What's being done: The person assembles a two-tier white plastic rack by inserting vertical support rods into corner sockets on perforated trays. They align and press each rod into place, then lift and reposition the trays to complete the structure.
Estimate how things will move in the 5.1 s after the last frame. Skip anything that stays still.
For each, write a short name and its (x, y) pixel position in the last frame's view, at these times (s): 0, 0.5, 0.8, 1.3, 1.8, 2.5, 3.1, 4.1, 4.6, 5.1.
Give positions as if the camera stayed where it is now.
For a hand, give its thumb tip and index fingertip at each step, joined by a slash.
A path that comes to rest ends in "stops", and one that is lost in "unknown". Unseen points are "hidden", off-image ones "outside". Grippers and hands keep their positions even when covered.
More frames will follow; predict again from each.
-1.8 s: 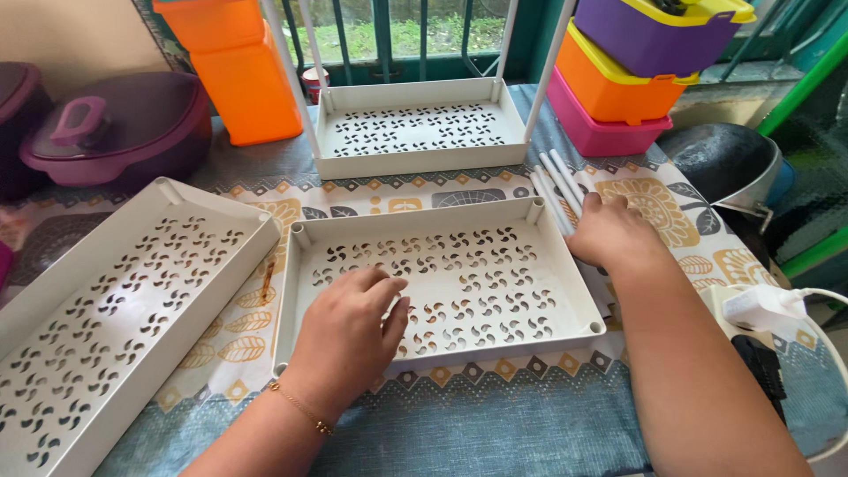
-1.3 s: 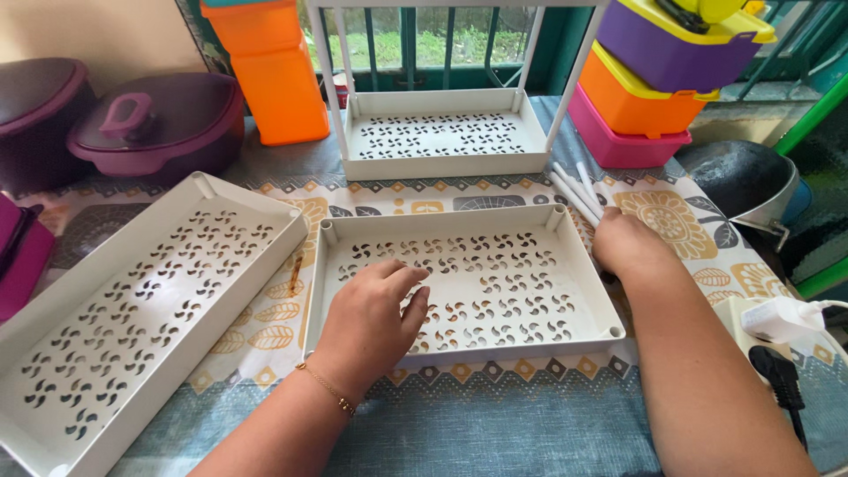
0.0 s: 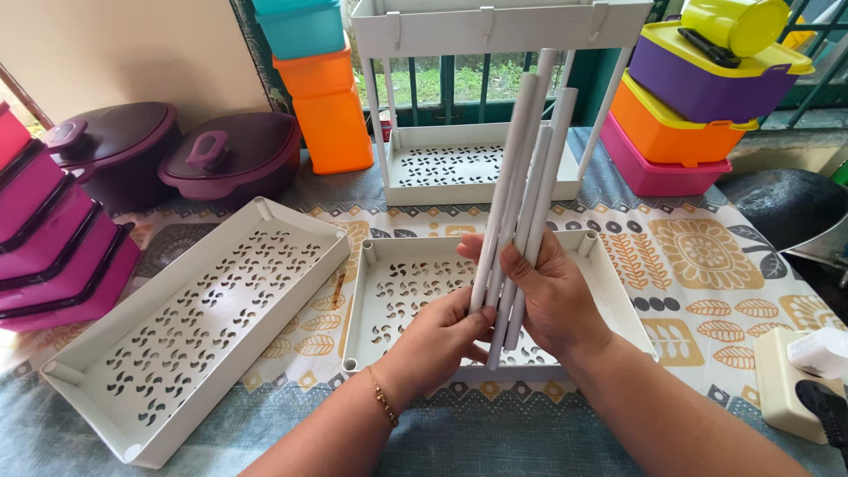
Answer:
white perforated plastic tray: (477, 299) (477, 299) (477, 299) (477, 299) (477, 299) (477, 299) (477, 299) (477, 299) (477, 299) (490, 281)
bunch of white rods: (525, 209) (573, 207) (542, 211) (513, 207) (518, 202) (507, 203) (508, 209) (664, 202) (610, 222) (610, 222)
white support rod: hidden hidden hidden hidden hidden hidden hidden hidden (645, 198) (709, 180)
left hand: (494, 308)/(506, 311) (500, 317)/(513, 310) (503, 322)/(509, 309) (484, 297)/(502, 294) (481, 298)/(486, 270) (487, 305)/(489, 285) (497, 313)/(503, 293) (495, 329)/(497, 316) (507, 350)/(503, 328) (478, 355)/(492, 345)
right hand: (512, 245)/(494, 227) (568, 211)/(549, 182) (539, 230)/(509, 205) (530, 237)/(508, 221) (527, 246)/(508, 212) (533, 247)/(507, 214) (504, 249)/(488, 230) (668, 241)/(683, 223) (640, 230)/(652, 228) (686, 191)/(677, 185)

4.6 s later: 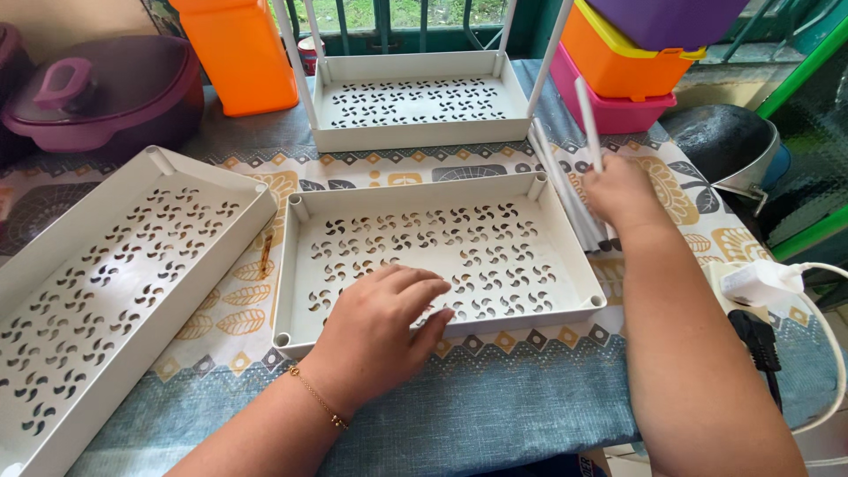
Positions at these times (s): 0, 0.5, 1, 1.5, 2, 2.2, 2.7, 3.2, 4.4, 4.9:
white perforated plastic tray: (431, 260) (426, 238) (432, 254) (424, 263) (424, 268) stops
white support rod: (592, 139) (667, 112) (646, 93) (621, 98) (623, 95) (623, 98) (622, 100) (606, 100) (611, 104) (602, 109)
left hand: (450, 314)/(445, 291) (420, 319)/(435, 308) (433, 363)/(433, 358) (448, 378)/(430, 370) (438, 379)/(432, 371) (443, 377)/(433, 372) (445, 378)/(435, 372) (444, 378)/(434, 370) (446, 380)/(433, 373) (454, 380)/(435, 371)
right hand: (587, 173)/(598, 171) (642, 126)/(633, 120) (639, 114)/(614, 109) (623, 109)/(591, 119) (622, 111)/(589, 132) (619, 107)/(589, 133) (612, 99)/(591, 134) (604, 109)/(581, 146) (595, 111)/(579, 130) (612, 111)/(584, 136)

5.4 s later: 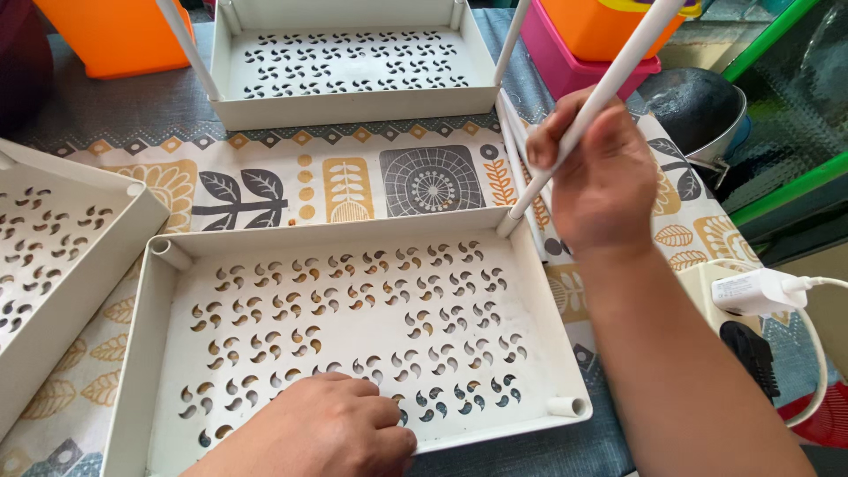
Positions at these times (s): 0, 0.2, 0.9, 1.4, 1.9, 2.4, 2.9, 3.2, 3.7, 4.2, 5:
white perforated plastic tray: (344, 337) (352, 337) (342, 337) (345, 338) (337, 339) (339, 374) (425, 441) (399, 377) (399, 355) (394, 345) (380, 347)
white support rod: (591, 109) (610, 112) (596, 112) (582, 103) (571, 102) (560, 102) (542, 96) (540, 107) (546, 126) (561, 91) (551, 94)
left hand: (399, 474)/(374, 462) (398, 476)/(378, 464) outside/(373, 469) outside/(367, 471) outside/(362, 472) outside/(398, 471) (694, 113)/outside (669, 40)/(639, 12) outside/(618, 79) (738, 8)/(681, 17) outside/(659, 23)
right hand: (614, 104)/(562, 128) (682, 74)/(601, 121) (636, 98)/(576, 140) (584, 111)/(545, 130) (575, 116)/(545, 144) (572, 140)/(533, 152) (543, 139)/(526, 141) (526, 256)/(542, 257) (526, 258)/(553, 279) (509, 236)/(527, 255) (509, 236)/(533, 258)

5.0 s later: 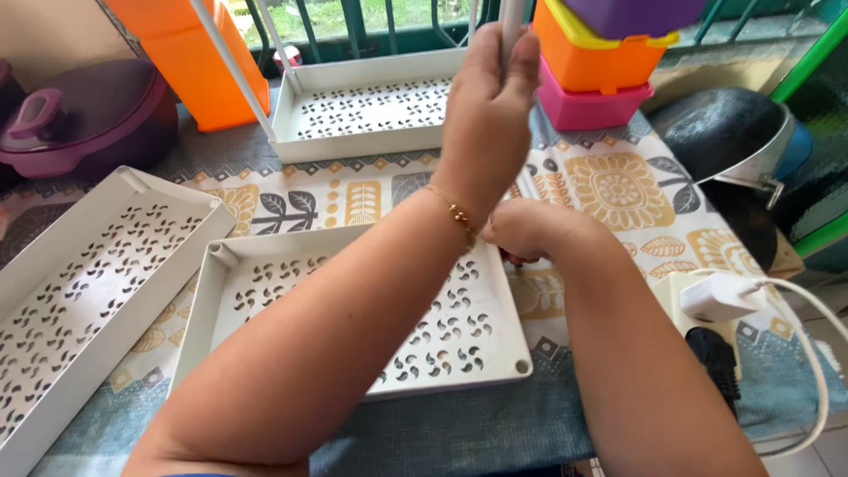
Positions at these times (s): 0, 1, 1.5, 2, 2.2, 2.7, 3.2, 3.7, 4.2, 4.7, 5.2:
white perforated plastic tray: (352, 307) (341, 303) (343, 308) (336, 314) (341, 307) (342, 304) (340, 287) (323, 285) (323, 280) (323, 275) (318, 274)
white support rod: (504, 113) (496, 104) (494, 123) (494, 132) (495, 136) (495, 110) stops
white support rod: hidden hidden hidden hidden hidden hidden hidden hidden (616, 118) (561, 200) (530, 205)
left hand: (525, 26)/(533, 55) (504, 37)/(517, 63) (484, 23)/(486, 93) (509, 38)/(506, 79) (509, 59)/(481, 96) (490, 10)/(488, 71) (494, 261)/(495, 244) (460, 354)/(461, 349) (461, 346)/(462, 342) (464, 340)/(464, 335) (463, 338)/(463, 331)
right hand: (488, 234)/(510, 254) (473, 225)/(488, 244) (483, 238)/(508, 261) (483, 233)/(506, 255) (485, 234)/(508, 257) (480, 228)/(504, 252) (476, 195)/(498, 228) (499, 208)/(515, 186) (594, 121)/(598, 110) (580, 181)/(545, 204) (522, 194)/(505, 251)

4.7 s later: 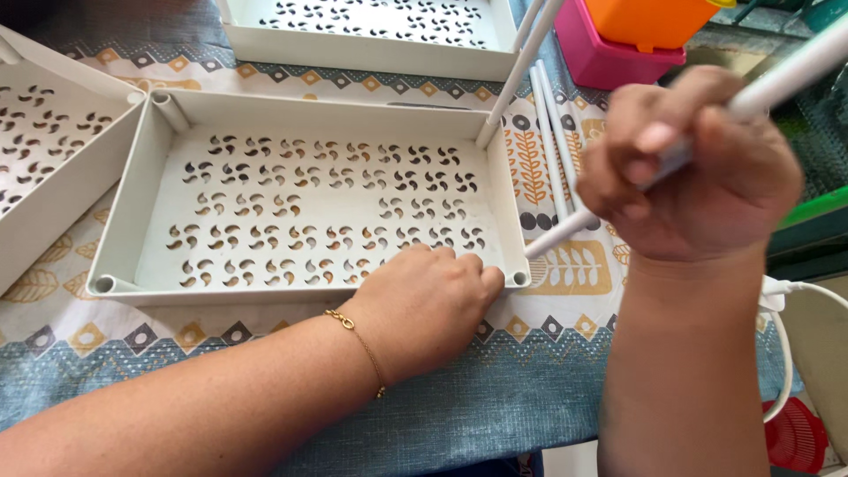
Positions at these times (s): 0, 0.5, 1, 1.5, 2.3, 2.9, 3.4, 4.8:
white perforated plastic tray: (315, 199) (311, 196) (313, 195) (308, 197) (302, 203) stops
white support rod: (689, 143) (646, 142) (666, 175) (666, 178) (653, 187) (646, 193) (662, 194) (648, 185)
right hand: (729, 120)/(664, 146) (645, 125)/(585, 200) (658, 196)/(609, 262) (638, 215)/(599, 273) (620, 200)/(573, 263) (666, 190)/(568, 174) (700, 177)/(631, 188) (590, 237)/(570, 217)

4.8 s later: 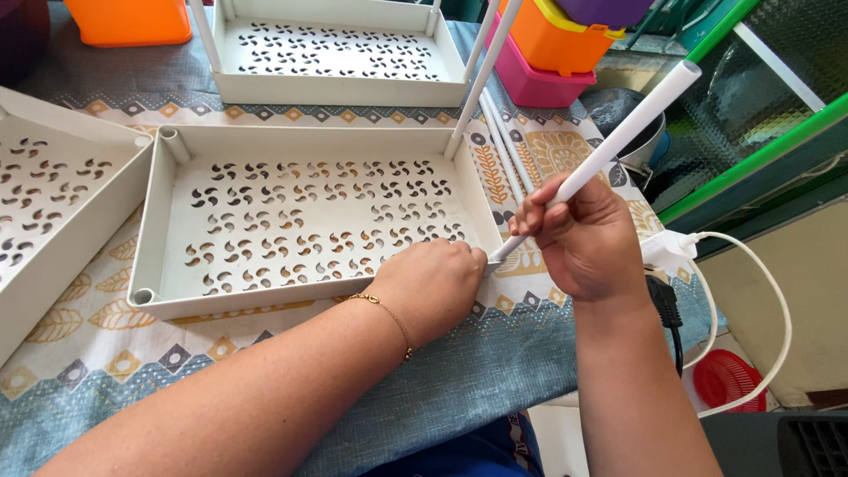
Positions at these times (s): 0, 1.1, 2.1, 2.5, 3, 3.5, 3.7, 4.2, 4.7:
right hand: (559, 207)/(542, 196) (535, 221)/(523, 206) (524, 229)/(520, 220) (513, 228)/(521, 221) (523, 228)/(524, 218) (544, 225)/(543, 199) (537, 210)/(530, 196) (531, 218)/(532, 196) (519, 225)/(525, 216)

